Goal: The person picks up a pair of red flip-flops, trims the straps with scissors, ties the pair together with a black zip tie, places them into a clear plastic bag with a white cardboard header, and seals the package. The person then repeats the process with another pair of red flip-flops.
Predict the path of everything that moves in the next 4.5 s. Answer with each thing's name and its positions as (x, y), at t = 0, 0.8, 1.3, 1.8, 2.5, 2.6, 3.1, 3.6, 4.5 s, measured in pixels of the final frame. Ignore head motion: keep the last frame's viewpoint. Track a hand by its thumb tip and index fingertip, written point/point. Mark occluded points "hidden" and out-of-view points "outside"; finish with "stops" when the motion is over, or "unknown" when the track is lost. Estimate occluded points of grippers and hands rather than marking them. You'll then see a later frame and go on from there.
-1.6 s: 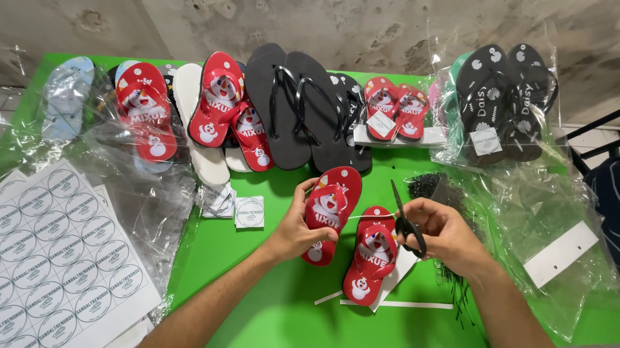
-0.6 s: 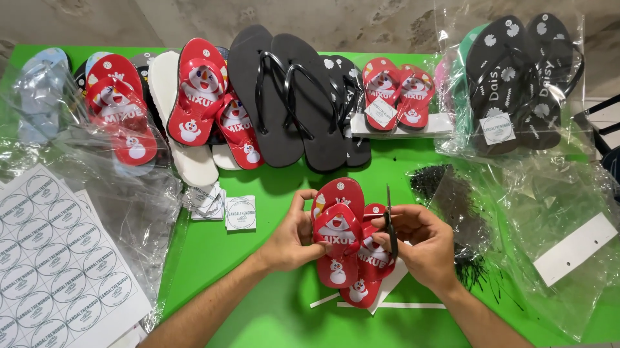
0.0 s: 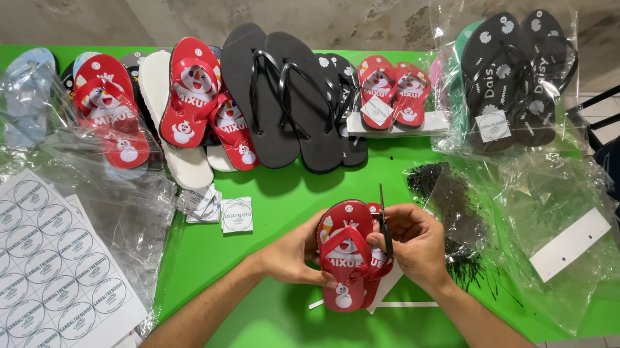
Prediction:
red Mixue flip-flop: (344, 254) (332, 235) (337, 235) (336, 233) stops
black-handled scissors: (384, 223) (371, 234) stops
left hand: (337, 281)/(351, 219) (329, 258)/(337, 206) (333, 260)/(337, 200) (331, 255)/(335, 197) (332, 256)/(334, 200) (332, 255)/(334, 202) (334, 256)/(332, 198) (330, 253)/(332, 197) (329, 252)/(331, 196)
right hand: (370, 241)/(382, 215) (376, 244)/(377, 220) (372, 244)/(378, 220) (364, 247)/(378, 228) (370, 246)/(378, 228) (367, 246)/(376, 229) (374, 245)/(379, 234) (368, 245)/(375, 226) (368, 244)/(375, 226)

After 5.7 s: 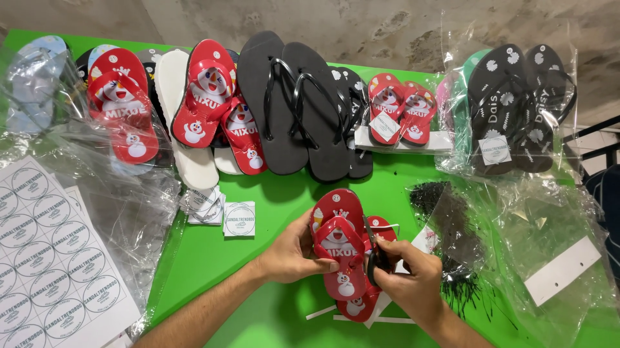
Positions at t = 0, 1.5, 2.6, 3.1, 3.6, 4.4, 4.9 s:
red Mixue flip-flop: (340, 244) (340, 245) (348, 269) (349, 270) (342, 273) (339, 284) (344, 286)
black-handled scissors: (374, 248) (376, 249) (398, 240) (404, 239) (402, 233) (381, 248) (380, 248)
left hand: (336, 267)/(340, 212) (337, 268)/(340, 212) (342, 288)/(353, 260) (342, 291)/(355, 260) (334, 280)/(364, 230) (329, 248)/(358, 218) (333, 280)/(364, 224)
right hand: (373, 260)/(379, 243) (369, 257)/(379, 242) (375, 254)/(394, 223) (383, 246)/(403, 218) (380, 245)/(395, 219) (364, 259)/(376, 234) (361, 257)/(376, 232)

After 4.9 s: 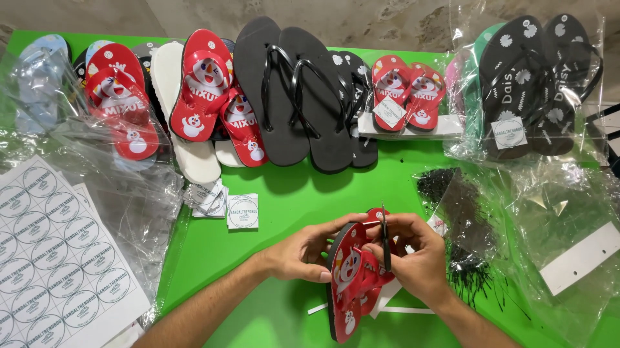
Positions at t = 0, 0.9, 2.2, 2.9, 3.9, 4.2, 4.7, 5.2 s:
red Mixue flip-flop: (347, 278) (356, 219) (364, 219) (323, 197) (319, 210) stops
black-handled scissors: (385, 240) (426, 209) (437, 202) (424, 214) (378, 244) stops
left hand: (333, 274)/(367, 216) (338, 250)/(317, 187) (322, 243)/(327, 194) (321, 243)/(327, 196) (337, 254)/(342, 218) (336, 252)/(343, 220) (335, 253)/(340, 220) (333, 251)/(338, 216)
right hand: (365, 248)/(380, 223) (412, 218)/(414, 205) (425, 209)/(426, 197) (401, 227)/(419, 204) (378, 251)/(383, 232) (379, 252)/(383, 235) (380, 253)/(386, 242) (376, 252)/(380, 234)

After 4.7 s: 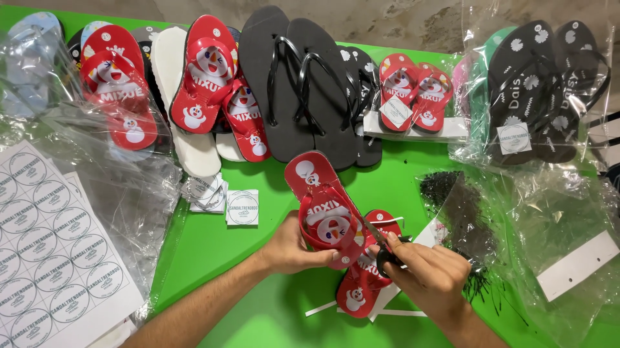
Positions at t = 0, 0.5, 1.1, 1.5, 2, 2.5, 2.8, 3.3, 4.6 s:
red Mixue flip-flop: (325, 209) (323, 207) (325, 208) (324, 208) (324, 207) (326, 214) (328, 220) stops
black-handled scissors: (384, 246) (380, 247) (381, 248) (380, 250) (380, 250) (377, 251) (373, 258) (369, 261) (368, 261)
left hand: (340, 256)/(345, 222) (338, 254)/(343, 217) (338, 254)/(343, 217) (338, 256)/(345, 217) (337, 255)/(345, 219) (321, 258)/(340, 217) (307, 261)/(341, 225) (306, 252)/(340, 225) (309, 245)/(343, 228)
right hand: (385, 257)/(391, 246) (380, 256)/(386, 238) (380, 258)/(387, 242) (367, 267)/(383, 247) (376, 258)/(384, 244) (380, 257)/(387, 241) (366, 274)/(376, 249) (362, 274)/(370, 253) (368, 276)/(373, 248)

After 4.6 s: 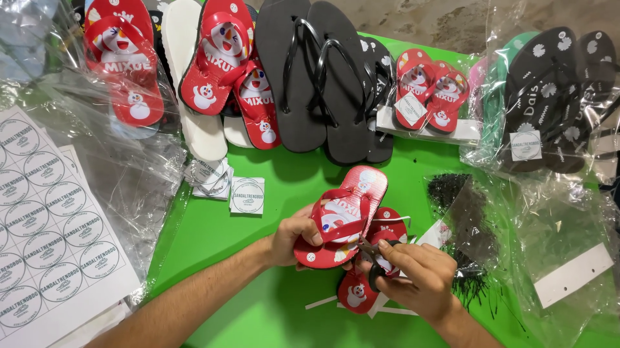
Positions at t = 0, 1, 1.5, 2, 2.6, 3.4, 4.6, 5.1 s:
left hand: (318, 239)/(353, 224) (318, 236)/(349, 221) (316, 233)/(353, 213) (317, 239)/(348, 227) (318, 237)/(352, 224) (318, 236)/(350, 216) (317, 236)/(349, 209) (318, 235)/(349, 217)
right hand: (375, 274)/(382, 246) (381, 263)/(385, 246) (378, 263)/(382, 247) (372, 266)/(386, 252) (378, 274)/(383, 249) (366, 269)/(376, 249) (369, 260)/(387, 251) (382, 262)/(387, 250)

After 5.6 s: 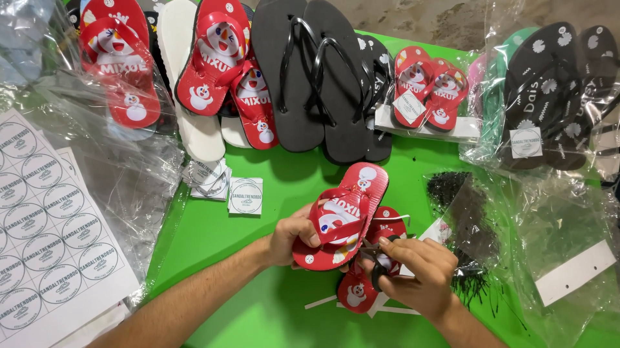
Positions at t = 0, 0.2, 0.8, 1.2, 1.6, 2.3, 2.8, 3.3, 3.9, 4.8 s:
red Mixue flip-flop: (342, 217) (342, 216) (339, 216) (342, 218) (345, 226) (344, 222) (343, 223) (344, 224) (344, 230) (343, 230)
black-handled scissors: (378, 257) (377, 256) (375, 255) (392, 250) (387, 252) (392, 249) (387, 249) (391, 250) (397, 246) (397, 244)
left hand: (314, 241)/(350, 218) (315, 239)/(349, 219) (313, 236)/(354, 210) (312, 242)/(351, 215) (310, 250)/(353, 225) (312, 243)/(353, 214) (311, 243)/(354, 216) (312, 243)/(355, 222) (309, 249)/(354, 225) (307, 247)/(350, 235)
right hand: (371, 268)/(381, 252) (371, 264)/(381, 245) (374, 256)/(380, 251) (377, 253)/(398, 242) (386, 262)/(393, 248) (380, 250)/(398, 244) (383, 263)/(392, 246) (392, 256)/(397, 247) (395, 252)/(403, 238) (398, 251)/(403, 237)

